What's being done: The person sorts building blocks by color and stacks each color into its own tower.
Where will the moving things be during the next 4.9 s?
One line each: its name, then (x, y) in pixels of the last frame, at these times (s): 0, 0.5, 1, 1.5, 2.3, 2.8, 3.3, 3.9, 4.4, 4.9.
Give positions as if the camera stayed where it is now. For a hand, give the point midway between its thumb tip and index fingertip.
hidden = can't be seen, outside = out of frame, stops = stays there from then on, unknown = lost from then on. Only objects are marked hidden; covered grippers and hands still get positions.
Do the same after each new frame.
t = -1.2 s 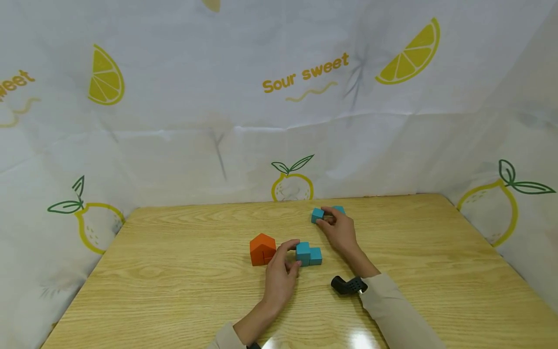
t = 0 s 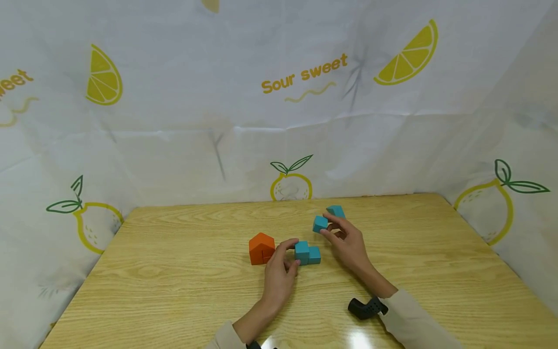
blue cube block: (320, 224) (321, 236) (318, 245) (316, 248) stops
right hand: (331, 225) (332, 237) (328, 245) (326, 248) (325, 249) (324, 248) (332, 236) (343, 221) (345, 214) (345, 210)

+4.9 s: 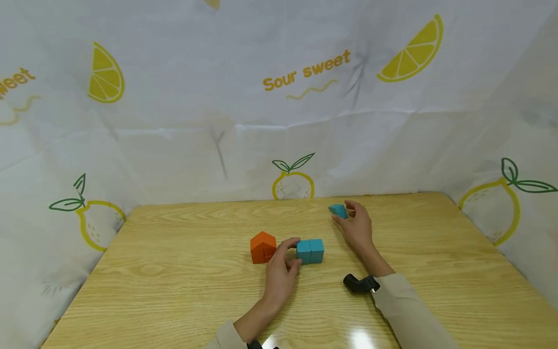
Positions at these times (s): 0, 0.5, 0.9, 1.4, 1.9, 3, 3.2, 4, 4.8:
blue triangular block: (339, 210) (339, 211) (338, 210) (334, 211) (334, 210) (324, 211) (323, 213) (319, 230) (310, 242)
right hand: (347, 209) (347, 210) (347, 210) (344, 212) (344, 210) (335, 212) (334, 213) (330, 231) (320, 243)

